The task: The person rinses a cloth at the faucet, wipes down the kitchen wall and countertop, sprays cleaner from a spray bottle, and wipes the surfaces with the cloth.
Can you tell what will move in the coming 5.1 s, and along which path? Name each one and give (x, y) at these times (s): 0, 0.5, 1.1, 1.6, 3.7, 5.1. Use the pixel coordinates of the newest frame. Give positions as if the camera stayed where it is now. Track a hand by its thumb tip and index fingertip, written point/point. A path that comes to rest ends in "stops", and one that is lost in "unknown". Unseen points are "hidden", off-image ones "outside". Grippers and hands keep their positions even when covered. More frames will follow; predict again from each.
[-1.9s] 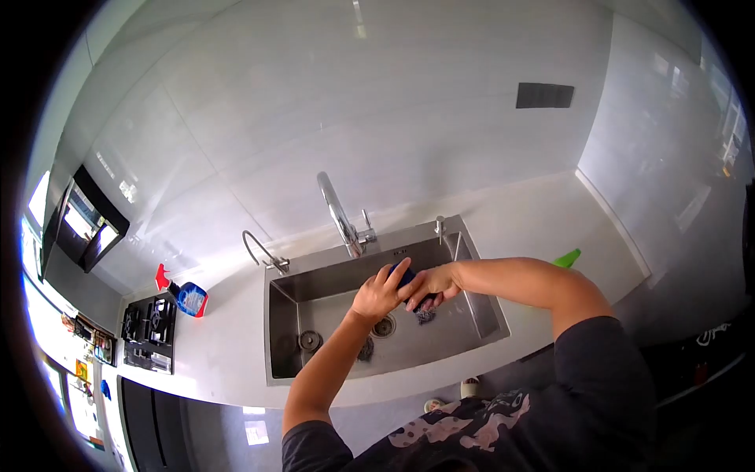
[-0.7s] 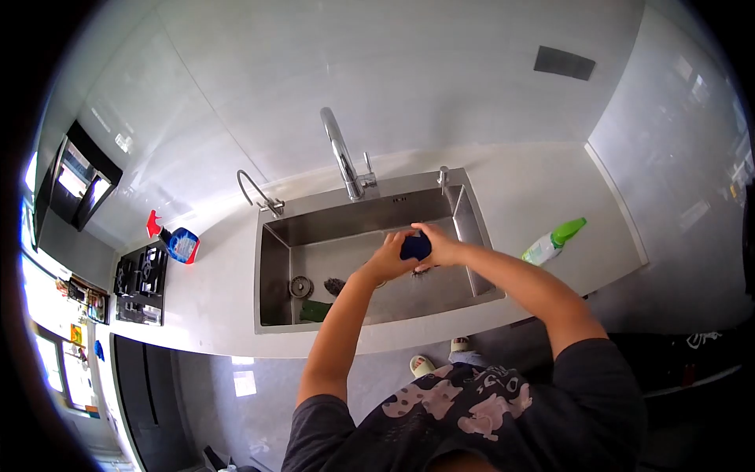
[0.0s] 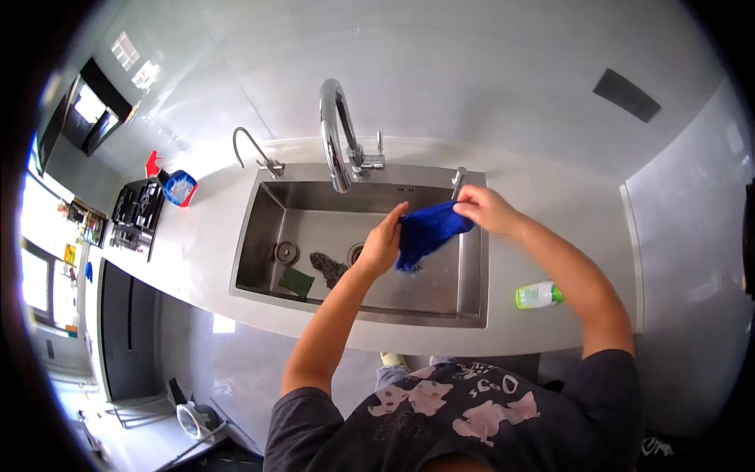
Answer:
blue cloth: (427, 230) (418, 149) (410, 164) (456, 86) (573, 19) outside
left hand: (399, 223)/(405, 203) (344, 267)/(341, 257) (315, 284)/(314, 277) (314, 286)/(313, 281) (314, 286)/(314, 280) (319, 292)/(309, 285)
right hand: (455, 209)/(459, 207) (403, 126)/(399, 121) (383, 181)/(380, 170) (475, 76)/(464, 55) (547, 11)/outside unknown

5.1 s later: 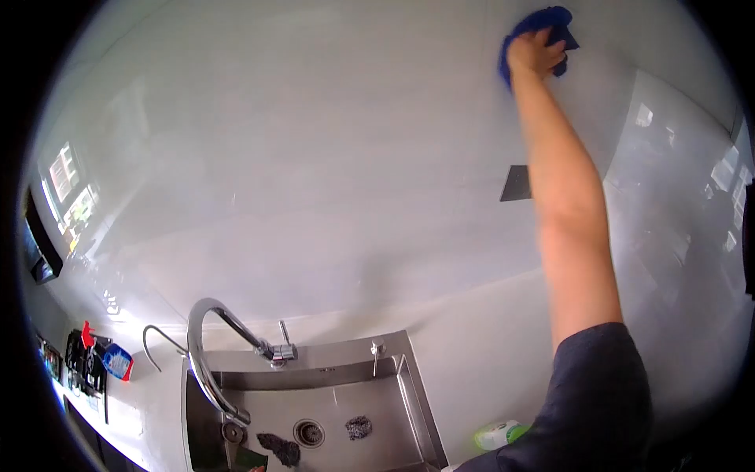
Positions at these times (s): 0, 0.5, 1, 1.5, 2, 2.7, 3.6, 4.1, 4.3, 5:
blue cloth: (540, 38) (451, 192) (612, 285) (640, 108) (478, 35) (548, 32) (581, 127) (625, 89) (634, 117) (537, 177)
left hand: outside/(259, 471) outside/(261, 466) (309, 471)/(294, 460) (458, 429)/(439, 415) (468, 427)/(444, 415) (468, 425)/(447, 411) (460, 427)/(442, 413) stops
right hand: (532, 31)/(551, 29) (474, 185)/(446, 168) (626, 282)/(619, 260) (656, 100)/(659, 94) (457, 38)/(444, 22) (532, 19)/(536, 13) (578, 138)/(578, 123) (601, 82)/(599, 68) (620, 86)/(627, 77) (534, 187)/(536, 179)

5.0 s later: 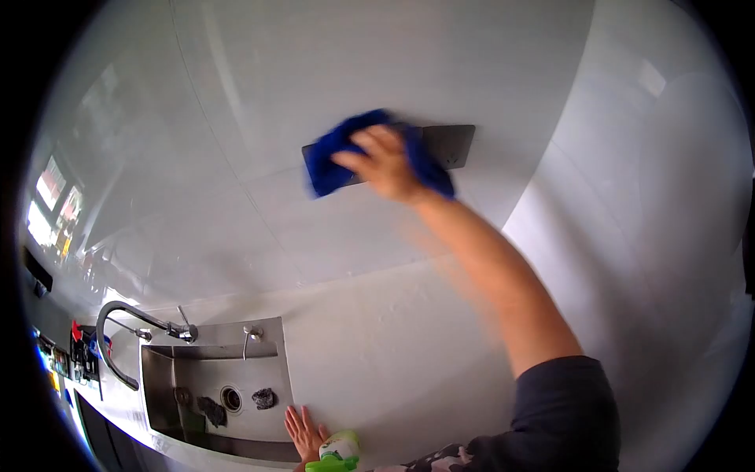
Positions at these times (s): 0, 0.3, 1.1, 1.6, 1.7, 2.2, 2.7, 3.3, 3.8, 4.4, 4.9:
blue cloth: (363, 147) (465, 138) (520, 156) (324, 210) (353, 193) (513, 167) (451, 171) (343, 229) (285, 235) (276, 265) (270, 277)
right hand: (365, 162)/(352, 152) (470, 149)/(475, 125) (529, 159)/(523, 140) (322, 234)/(307, 226) (358, 210)/(339, 206) (517, 161)/(538, 154) (450, 182)/(473, 166) (356, 234)/(350, 220) (288, 240)/(290, 233) (275, 266)/(256, 266) (265, 280)/(247, 278)

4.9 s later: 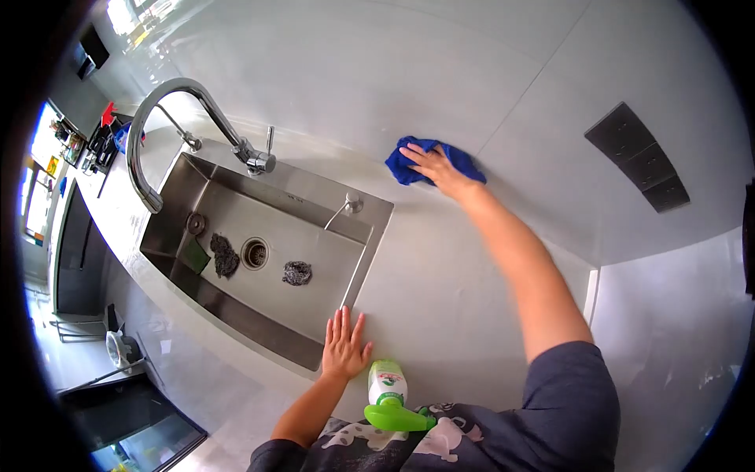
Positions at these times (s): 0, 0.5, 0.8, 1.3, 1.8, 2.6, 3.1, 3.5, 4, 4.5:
blue cloth: (427, 160) (532, 207) (598, 270) (550, 249) (559, 252) (563, 253) (527, 245) (587, 276) (504, 243) (474, 271)
left hand: (370, 345)/(361, 314) (361, 366)/(366, 328) (386, 393)/(392, 363) (399, 369)/(402, 325) (390, 319)/(394, 293) stops
right hand: (417, 160)/(399, 145) (530, 222)/(518, 204) (597, 274)/(610, 264) (529, 242)/(536, 232) (561, 255)/(560, 247) (564, 260)/(565, 252) (522, 250)/(526, 243) (580, 277)/(586, 271) (505, 261)/(507, 247) (467, 276)/(474, 261)

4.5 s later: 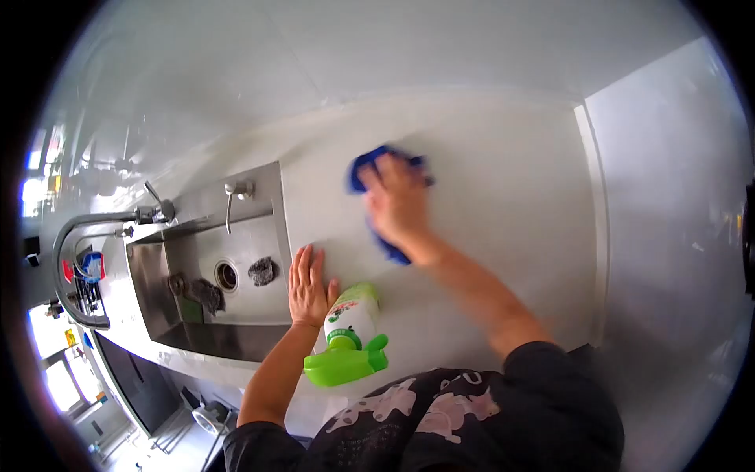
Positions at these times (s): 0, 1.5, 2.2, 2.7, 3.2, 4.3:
blue cloth: (383, 183) (545, 145) (553, 155) (557, 133) (496, 108) (397, 108)
right hand: (380, 193)/(376, 172) (555, 119)/(561, 111) (557, 128)/(556, 115) (579, 114)/(587, 108) (537, 93)/(549, 72) (395, 110)/(379, 97)

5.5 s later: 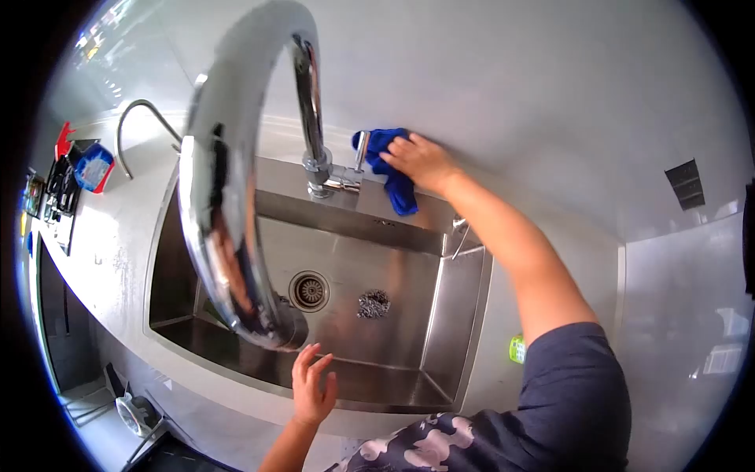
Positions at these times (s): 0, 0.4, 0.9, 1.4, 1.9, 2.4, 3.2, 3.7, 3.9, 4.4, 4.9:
blue cloth: (390, 163) (519, 163) (434, 141) (412, 141) (378, 130) (429, 189) (480, 202) (507, 236) (486, 305) (565, 394) (602, 318)
left hand: (331, 375)/(329, 356) (277, 395)/(271, 381) (266, 391)/(261, 378) (266, 385)/(264, 372) (264, 385)/(262, 374) (285, 382)/(288, 372) (280, 389)/(284, 384) (278, 393)/(285, 390) (294, 385)/(308, 382) (509, 397)/(533, 358) (567, 368)/(577, 349)
right hand: (403, 164)/(384, 154) (534, 172)/(521, 157) (462, 144)/(443, 135) (445, 146)/(428, 140) (395, 144)/(389, 132) (451, 196)/(444, 178) (504, 206)/(495, 196) (502, 256)/(516, 247) (485, 328)/(494, 310) (573, 407)/(588, 396) (603, 296)/(612, 299)

